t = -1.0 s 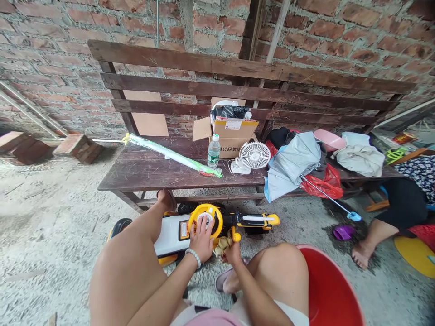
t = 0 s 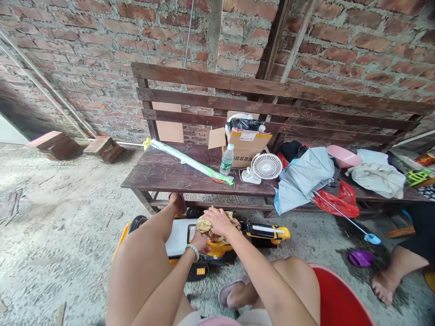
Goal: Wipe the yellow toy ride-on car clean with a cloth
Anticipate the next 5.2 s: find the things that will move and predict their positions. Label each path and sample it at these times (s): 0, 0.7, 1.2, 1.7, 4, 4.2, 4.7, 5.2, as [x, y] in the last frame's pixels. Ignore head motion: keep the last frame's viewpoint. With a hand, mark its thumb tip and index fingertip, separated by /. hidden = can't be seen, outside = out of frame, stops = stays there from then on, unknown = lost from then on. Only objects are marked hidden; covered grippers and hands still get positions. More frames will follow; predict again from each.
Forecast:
yellow-brown cleaning cloth: [212, 227] [223, 237] [207, 226] [217, 237] [219, 240] [224, 229] [219, 224] [217, 243]
right hand: [210, 227]/[201, 219] [223, 246]/[222, 242] [209, 233]/[204, 224] [224, 244]/[220, 239] [224, 244]/[220, 241] [221, 220]/[217, 210] [222, 223]/[226, 216] [217, 258]/[220, 242]

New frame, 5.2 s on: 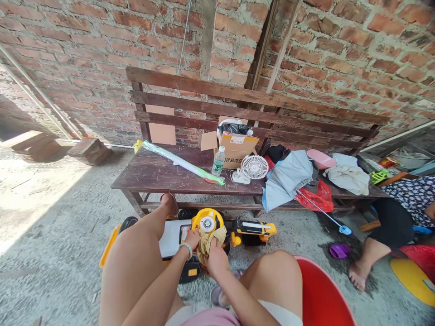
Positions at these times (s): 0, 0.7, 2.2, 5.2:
yellow-brown cleaning cloth: [210, 241] [212, 243] [211, 222] [206, 227]
right hand: [210, 255]/[213, 239] [217, 247]/[216, 236] [213, 230]/[208, 220] [211, 227]/[204, 220]

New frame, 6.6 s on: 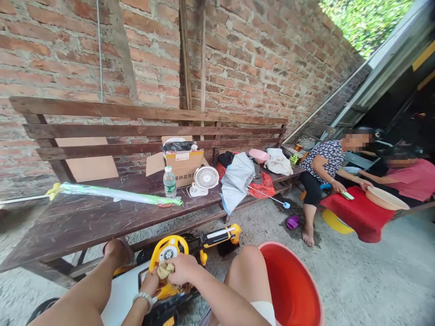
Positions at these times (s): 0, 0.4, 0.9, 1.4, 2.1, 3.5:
yellow-brown cleaning cloth: [165, 270] [169, 249] [177, 247] [217, 220] [218, 229] [233, 234]
left hand: [162, 260]/[163, 265] [164, 264]/[158, 252] [170, 262]/[162, 251] [176, 268]/[175, 250] stops
right hand: [170, 279]/[165, 266] [169, 260]/[166, 244] [180, 252]/[179, 238] [218, 226]/[215, 216] [222, 236]/[219, 226] [228, 236]/[233, 230]

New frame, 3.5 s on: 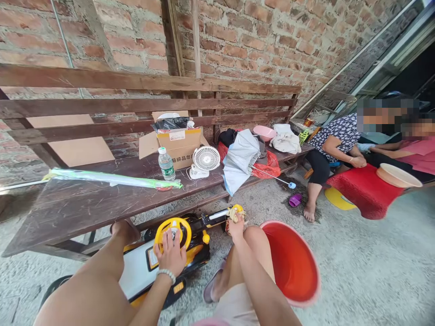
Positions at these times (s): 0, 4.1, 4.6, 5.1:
right hand: [230, 217]/[235, 212] [221, 230]/[222, 219] [228, 223]/[232, 213] [226, 221]/[231, 211]

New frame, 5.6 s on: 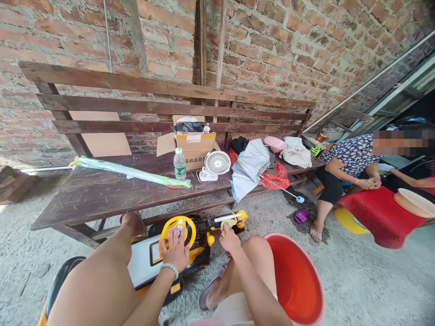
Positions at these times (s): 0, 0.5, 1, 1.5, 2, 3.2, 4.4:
yellow-brown cleaning cloth: [228, 225] [222, 229] [216, 233] [221, 230] [227, 228] [235, 229] [213, 214]

